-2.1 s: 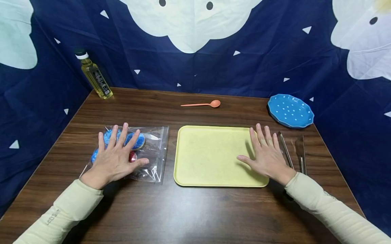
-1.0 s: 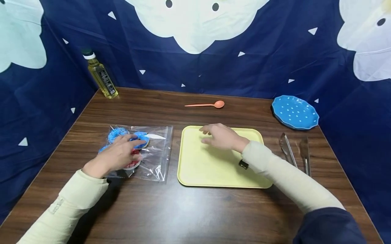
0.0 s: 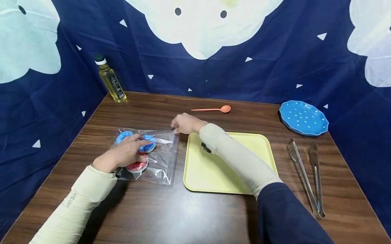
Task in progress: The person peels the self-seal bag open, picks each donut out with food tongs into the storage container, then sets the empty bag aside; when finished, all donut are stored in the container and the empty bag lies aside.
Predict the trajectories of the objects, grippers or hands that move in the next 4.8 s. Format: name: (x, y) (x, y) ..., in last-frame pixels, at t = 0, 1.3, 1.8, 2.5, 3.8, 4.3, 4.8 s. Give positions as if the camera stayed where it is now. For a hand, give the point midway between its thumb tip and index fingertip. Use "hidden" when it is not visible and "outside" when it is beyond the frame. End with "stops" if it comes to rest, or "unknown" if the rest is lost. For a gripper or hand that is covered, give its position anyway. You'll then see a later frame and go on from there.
right hand: (168, 130) (177, 131) (171, 133) (169, 151) (164, 168) (171, 172) (170, 180)

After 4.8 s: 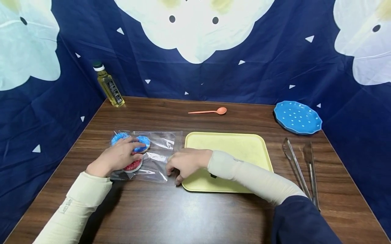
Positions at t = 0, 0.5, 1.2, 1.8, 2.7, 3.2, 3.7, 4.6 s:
metal food tongs: (304, 173) (304, 173) (304, 173) (304, 173) (304, 173) (306, 173) (298, 156) (257, 141)
left hand: (138, 151) (136, 150) (133, 147) (136, 150) (132, 143) (130, 141) (129, 140) (127, 139)
right hand: (168, 182) (180, 174) (214, 161) (258, 158) (306, 172) (304, 192) (299, 170) (265, 149)

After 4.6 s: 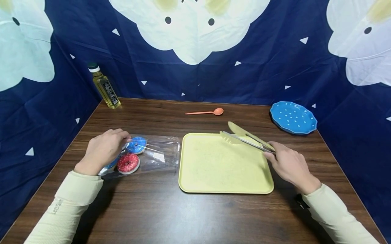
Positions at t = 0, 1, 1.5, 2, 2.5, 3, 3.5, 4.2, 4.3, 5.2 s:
metal food tongs: (253, 142) (201, 144) (180, 145) (167, 143) (167, 142) (164, 143) (161, 143) (171, 143) (173, 143) (195, 146)
blue frosted donut: (137, 145) (137, 145) (137, 145) (137, 145) (138, 145) (138, 145) (138, 145) (144, 144) (147, 144) (168, 146)
right hand: (262, 149) (209, 148) (191, 149) (178, 146) (176, 145) (173, 146) (171, 146) (179, 144) (181, 144) (203, 148)

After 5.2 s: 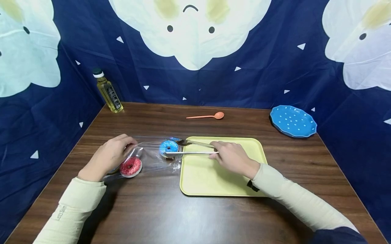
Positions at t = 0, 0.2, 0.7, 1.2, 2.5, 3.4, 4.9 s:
metal food tongs: (197, 148) (202, 148) (217, 148) (230, 149) (236, 149) (230, 144) (179, 154)
blue frosted donut: (169, 149) (174, 147) (188, 145) (202, 144) (209, 144) stops
right hand: (204, 151) (210, 152) (226, 155) (241, 156) (245, 155) (237, 150) (188, 155)

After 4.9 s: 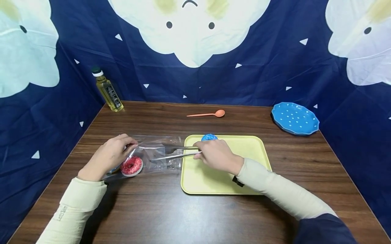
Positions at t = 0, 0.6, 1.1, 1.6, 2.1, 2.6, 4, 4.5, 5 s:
metal food tongs: (180, 152) (168, 155) (164, 155) (171, 152) (168, 153) (173, 152) (223, 147) (242, 147) (257, 149)
red frosted donut: (131, 166) (131, 166) (131, 167) (139, 163) (145, 159) (151, 158) (199, 145) (216, 143) (231, 143)
right hand: (189, 153) (178, 153) (173, 153) (181, 152) (173, 150) (181, 151) (234, 152) (253, 154) (266, 155)

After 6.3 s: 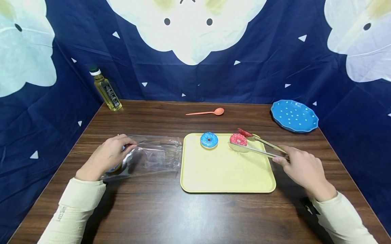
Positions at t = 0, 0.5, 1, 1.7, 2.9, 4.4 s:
metal food tongs: (263, 146) (263, 143) (247, 140) (220, 143) (181, 150) (156, 150)
right hand: (271, 152) (272, 149) (257, 145) (226, 147) (189, 151) (163, 147)

